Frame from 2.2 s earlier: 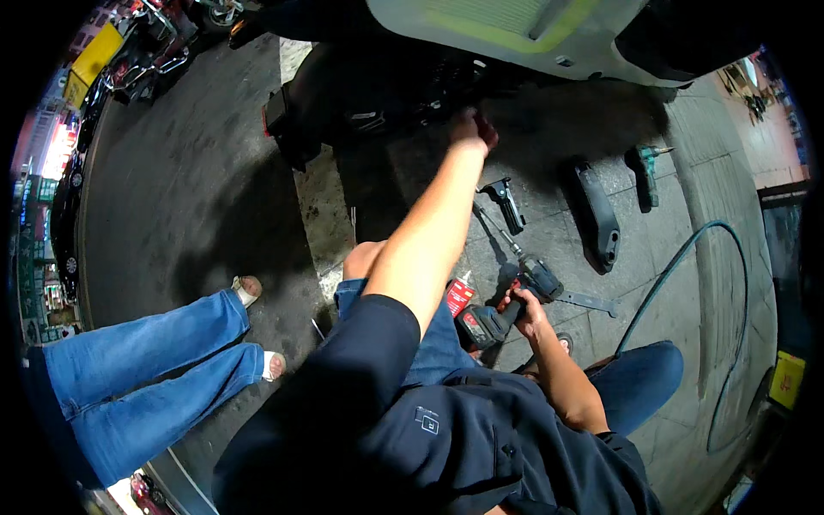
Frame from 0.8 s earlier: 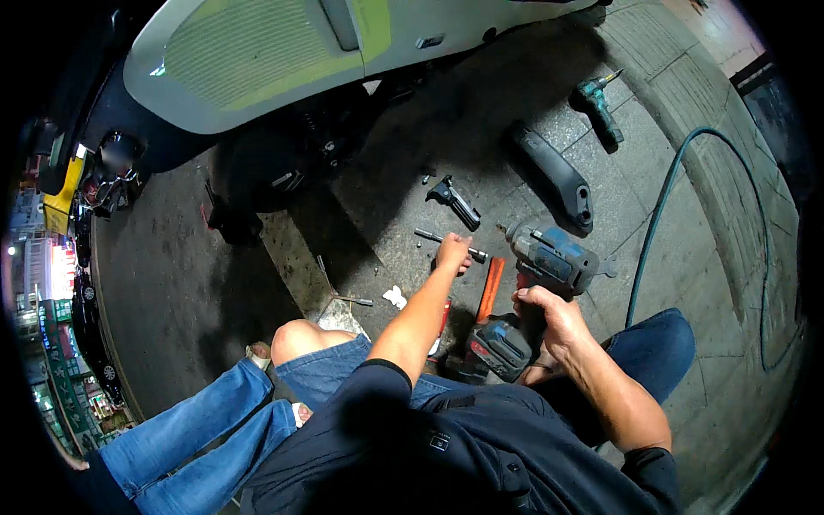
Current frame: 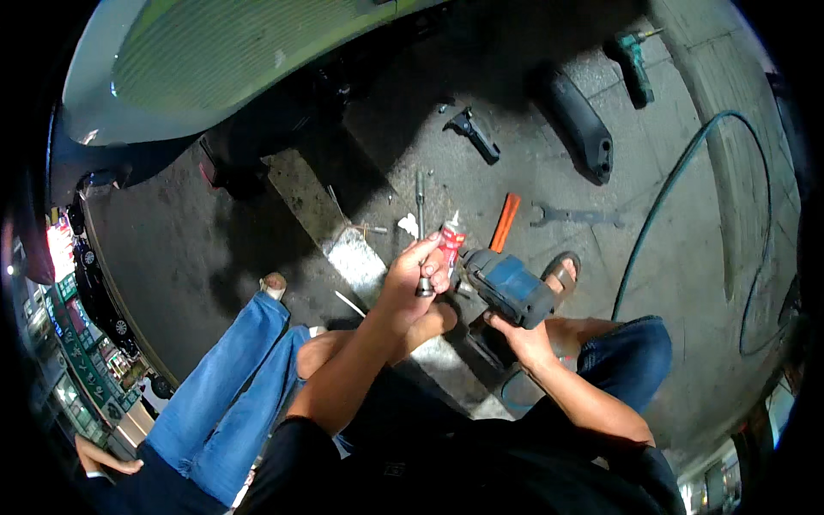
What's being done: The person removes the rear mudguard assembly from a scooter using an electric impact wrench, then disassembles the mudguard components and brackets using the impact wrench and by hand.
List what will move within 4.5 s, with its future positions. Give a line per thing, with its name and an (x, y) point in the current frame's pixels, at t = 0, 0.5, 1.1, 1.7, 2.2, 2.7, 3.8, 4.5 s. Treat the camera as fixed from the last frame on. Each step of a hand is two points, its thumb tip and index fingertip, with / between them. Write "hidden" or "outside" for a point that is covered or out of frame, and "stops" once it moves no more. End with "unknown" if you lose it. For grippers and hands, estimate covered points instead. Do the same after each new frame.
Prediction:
cordless impact wrench: (506, 294) (420, 423) (154, 501) (41, 312) hidden hidden outside outside
long socket extension bar: (421, 232) (324, 371) (102, 444) hidden hidden hidden outside outside
left hand: (434, 236)/(441, 245) (331, 339)/(349, 360) (108, 431)/(118, 440) (37, 286)/(46, 271) unknown
right hand: (489, 316)/(498, 298) (413, 448)/(419, 428) (170, 512)/(126, 474) unknown

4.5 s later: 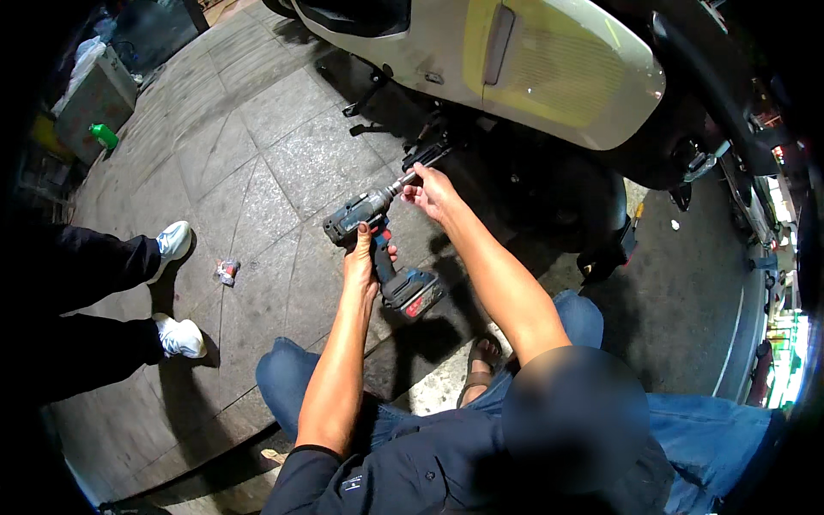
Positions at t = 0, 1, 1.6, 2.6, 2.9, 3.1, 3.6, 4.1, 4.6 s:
cordless impact wrench: (364, 225) (359, 220) (357, 222) (337, 195) (341, 205) (343, 200) (344, 205) (342, 214) (332, 229)
long socket extension bar: (418, 170) (421, 171) (421, 169) (405, 154) (403, 157) (403, 157) (403, 159) (395, 158) (378, 191)
left hand: (362, 224)/(380, 230) (366, 223)/(373, 222) (363, 226)/(376, 225) (339, 189)/(356, 198) (353, 207)/(359, 200) (355, 208)/(358, 199) (357, 214)/(359, 205) (346, 215)/(355, 206) (334, 233)/(339, 229)
right hand: (417, 163)/(409, 171) (402, 175)/(395, 190) (400, 171)/(392, 179) (383, 151)/(376, 160) (389, 186)/(386, 193) (433, 221)/(432, 227) (428, 198)/(426, 205) (430, 188)/(428, 193) (407, 171)/(407, 183)

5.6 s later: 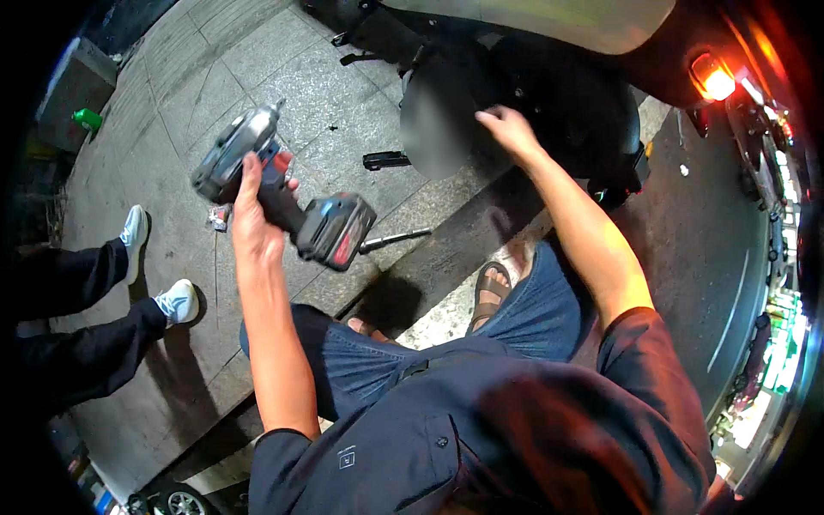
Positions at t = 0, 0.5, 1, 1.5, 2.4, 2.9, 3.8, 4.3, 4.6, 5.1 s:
cordless impact wrench: (255, 170) (356, 196) (329, 207) (335, 209) (335, 209) (335, 209) (335, 209) (336, 209) (320, 207) (233, 181)
long socket extension bar: (395, 238) (395, 238) (395, 238) (395, 238) (395, 238) (395, 238) (395, 238) (395, 238) (414, 281) (420, 273)
black plastic swingarm cover: hidden hidden hidden (484, 86) (492, 103) (488, 115) (272, 247) (300, 272) stops
left hand: (251, 156)/(266, 151) (361, 162)/(368, 174) (306, 189)/(312, 194) (496, 72)/(479, 79) (449, 60)/(479, 65) (449, 57)/(465, 57) (246, 216)/(234, 218) (344, 212)/(351, 216) (328, 210)/(331, 209) (231, 190)/(231, 183)
right hand: (478, 117)/(483, 117) (524, 125)/(543, 124) (524, 115)/(535, 114) (541, 118)/(546, 113) (541, 125)/(543, 129) (531, 125)/(535, 128) (445, 231)/(448, 222) (430, 235)/(434, 232) (433, 252)/(439, 250) (383, 256)/(382, 265)

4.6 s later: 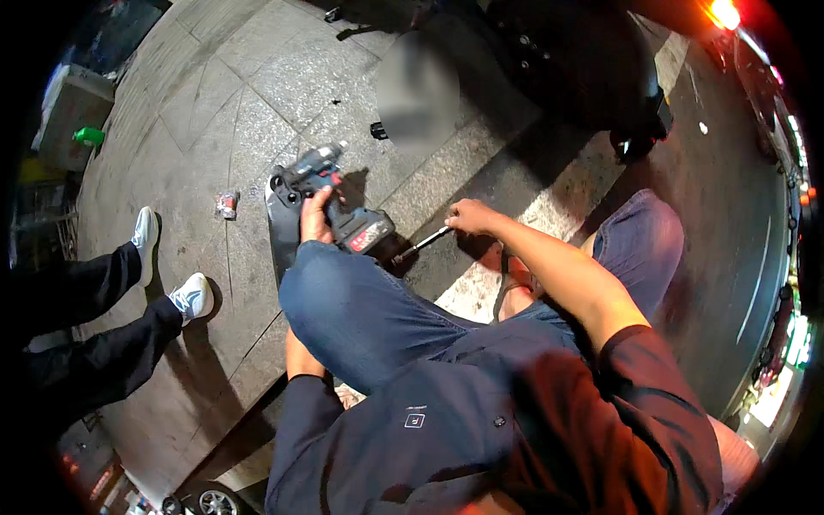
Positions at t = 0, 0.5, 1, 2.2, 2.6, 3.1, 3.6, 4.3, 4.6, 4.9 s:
cordless impact wrench: (319, 180) (207, 131) (237, 135) (258, 119) (319, 122) (366, 113) (385, 120) (405, 131) stops
long socket extension bar: (424, 243) (412, 251) (420, 251) (446, 40) (449, 60) (438, 57) (442, 65) (451, 81) stops
left hand: (330, 187)/(334, 186) (215, 158)/(216, 153) (250, 153)/(254, 147) (284, 135)/(300, 116) (337, 158)/(350, 131) (387, 144)/(381, 128) (410, 140)/(406, 131) (433, 145)/(435, 135) (426, 144)/(429, 140) (426, 146)/(430, 137)
right hand: (446, 223)/(452, 220) (395, 234)/(395, 244) (406, 247)/(415, 249) (456, 20)/(445, 33) (458, 37)/(454, 53) (438, 39)/(435, 46) (438, 46)/(426, 55) (442, 60)/(437, 70) stops

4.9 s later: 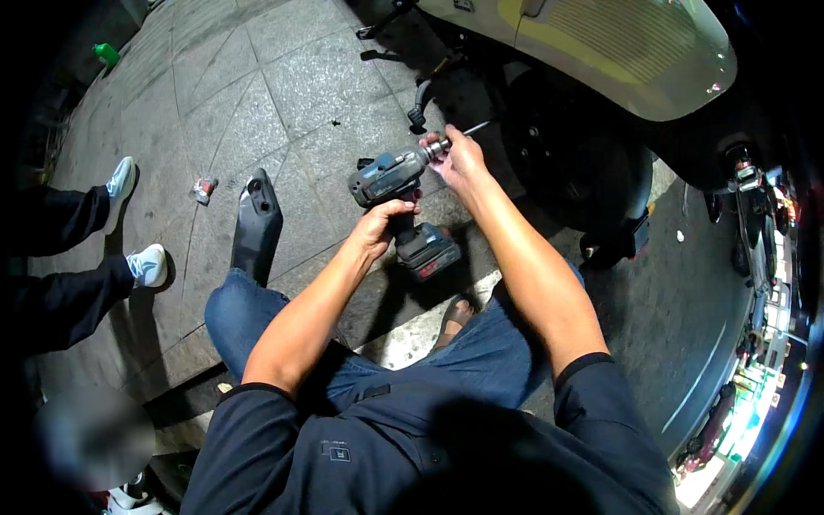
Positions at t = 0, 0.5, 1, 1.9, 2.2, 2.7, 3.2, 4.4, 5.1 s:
cordless impact wrench: (390, 188) (398, 202) (413, 214) (416, 215) (412, 216) (408, 217) (377, 231) (402, 213) (376, 226)
long socket extension bar: (456, 139) (486, 152) (488, 163) (490, 166) (487, 168) (486, 169) (452, 188) (482, 169) (437, 202)
black rear mudguard assembly: (615, 193) (615, 193) (615, 193) (615, 193) (615, 193) (615, 193) (615, 193) (645, 189) (625, 188)
left hand: (410, 205)/(416, 195) (413, 229)/(421, 210) (432, 239)/(439, 229) (439, 242)/(439, 222) (436, 239)/(437, 221) (429, 243)/(430, 225) (393, 255)/(397, 240) (424, 233)/(430, 228) (386, 246)/(389, 240)
right hand: (448, 125)/(440, 130) (463, 147)/(457, 152) (473, 154)/(469, 159) (475, 156)/(470, 159) (477, 154)/(469, 160) (479, 155)/(472, 159) (461, 169)/(453, 184) (634, 183)/(620, 179) (620, 232)/(646, 206)

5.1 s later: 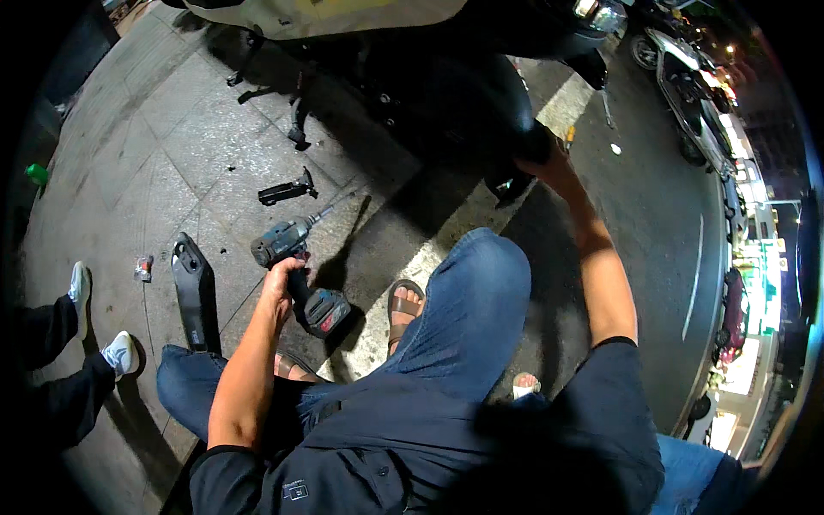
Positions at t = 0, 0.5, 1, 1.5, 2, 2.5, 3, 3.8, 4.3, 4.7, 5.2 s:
long socket extension bar: (332, 206) (338, 210) (344, 208) (343, 210) (340, 208) (343, 215) (343, 221) (335, 216) stops
black rear mudguard assembly: (509, 118) (505, 113) (520, 107) (570, 136) (575, 158) (595, 155) (597, 288) (599, 345) (596, 339) (583, 341) (567, 300)
left hand: (300, 263)/(304, 258) (302, 264)/(305, 258) (308, 262)/(310, 257) (307, 263)/(309, 261) (301, 266)/(303, 263) (298, 264)/(303, 257) (298, 250)/(307, 250) (296, 253)/(295, 254) (287, 248)/(283, 252) (288, 252)/(286, 254) (288, 256)/(291, 253)
right hand: (520, 162)/(540, 127) (522, 160)/(544, 129) (545, 122)/(558, 104) (595, 164)/(601, 147) (584, 219)/(585, 205) (615, 223)/(635, 203) (582, 336)/(569, 315) (546, 400)/(536, 379) (549, 398)/(535, 376) (557, 379)/(543, 355) (564, 337)/(564, 340)

